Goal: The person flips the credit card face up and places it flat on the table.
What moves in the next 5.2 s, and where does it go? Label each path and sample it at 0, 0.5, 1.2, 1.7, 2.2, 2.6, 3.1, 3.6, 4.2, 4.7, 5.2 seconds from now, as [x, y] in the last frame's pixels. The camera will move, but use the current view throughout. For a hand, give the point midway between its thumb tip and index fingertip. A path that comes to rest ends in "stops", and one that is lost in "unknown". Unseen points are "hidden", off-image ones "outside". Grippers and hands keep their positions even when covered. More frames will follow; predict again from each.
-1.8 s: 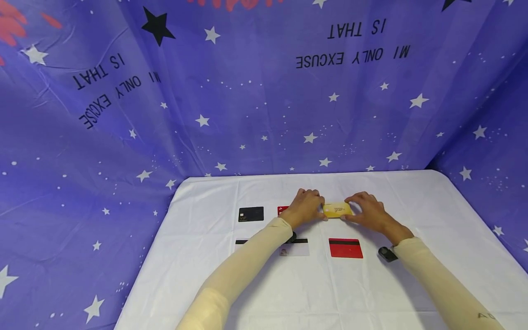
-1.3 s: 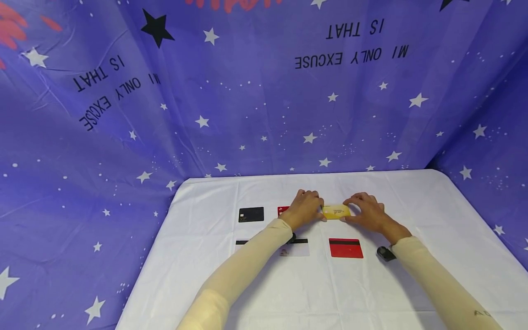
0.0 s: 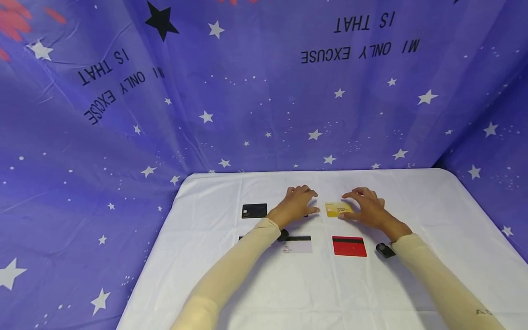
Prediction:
left hand: [318, 204] [288, 206] [253, 212] [238, 222] [238, 241] [237, 244] [236, 245] [237, 243] [245, 236] [245, 237] [243, 227]
right hand: [341, 207] [315, 204] [270, 221] [261, 231] [258, 240] [259, 244] [259, 245] [259, 244] [258, 244] [251, 247] [247, 244]

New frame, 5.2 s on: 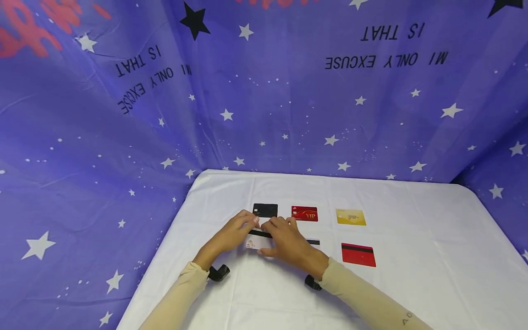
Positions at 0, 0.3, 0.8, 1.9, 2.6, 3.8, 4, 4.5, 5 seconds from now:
pale pink patterned card: [258, 239] [261, 229] [262, 231] [261, 228] [263, 237] [260, 240] [260, 241] [261, 241] [258, 237]
left hand: [255, 225] [251, 221] [259, 235] [252, 236] [251, 240] [250, 242] [249, 242] [250, 241] [261, 237]
right hand: [258, 242] [259, 234] [260, 231] [268, 225] [270, 238] [269, 243] [269, 244] [269, 244] [275, 239]

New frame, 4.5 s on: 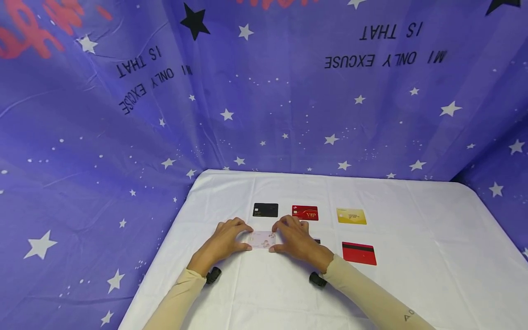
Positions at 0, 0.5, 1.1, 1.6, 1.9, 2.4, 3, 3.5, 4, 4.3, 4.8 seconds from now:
left hand: [250, 241] [261, 237] [293, 240] [298, 246] [297, 246] [296, 246] [295, 246] [294, 246] [297, 244] [304, 237] [305, 236]
right hand: [270, 243] [276, 238] [307, 233] [314, 245] [314, 245] [315, 245] [315, 246] [314, 247] [315, 248] [315, 248] [311, 247]

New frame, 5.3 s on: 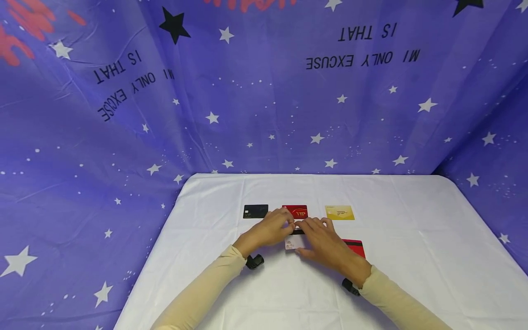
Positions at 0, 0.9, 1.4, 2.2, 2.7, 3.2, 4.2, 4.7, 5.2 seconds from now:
pale pink patterned card: [297, 239] [297, 227] [296, 226] [295, 235] [294, 238] [294, 239] [295, 240] [294, 241] [290, 238]
left hand: [292, 229] [296, 234] [291, 234] [287, 238] [286, 241] [286, 242] [285, 243] [285, 243] [299, 237]
right hand: [295, 240] [298, 229] [299, 226] [303, 236] [303, 240] [304, 242] [304, 244] [305, 243] [320, 239]

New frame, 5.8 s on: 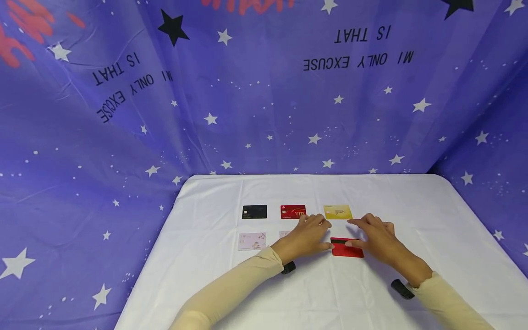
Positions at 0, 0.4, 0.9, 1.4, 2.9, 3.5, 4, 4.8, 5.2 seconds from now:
red and white card: [346, 247] [346, 247] [348, 243] [353, 245] [355, 242] [348, 236] [355, 226] [356, 225] [360, 228]
left hand: [332, 238] [338, 241] [337, 249] [337, 249] [343, 238] [342, 236] [347, 231] [346, 237] [342, 237]
right hand: [347, 234] [354, 238] [353, 249] [355, 250] [354, 248] [347, 244] [351, 233] [357, 229] [362, 231]

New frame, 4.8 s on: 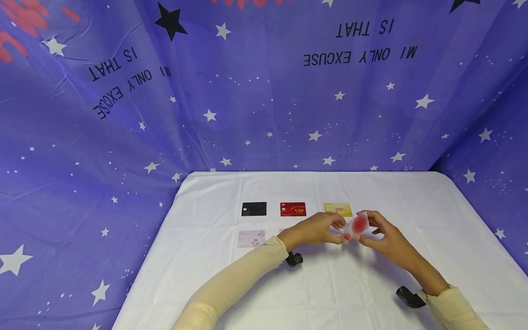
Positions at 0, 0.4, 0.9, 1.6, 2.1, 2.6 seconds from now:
red and white card: [355, 227] [355, 229] [348, 231] [345, 235] stops
left hand: [345, 236] [342, 235] [334, 235] [331, 239] stops
right hand: [357, 228] [362, 229] [357, 233] [352, 236] stops

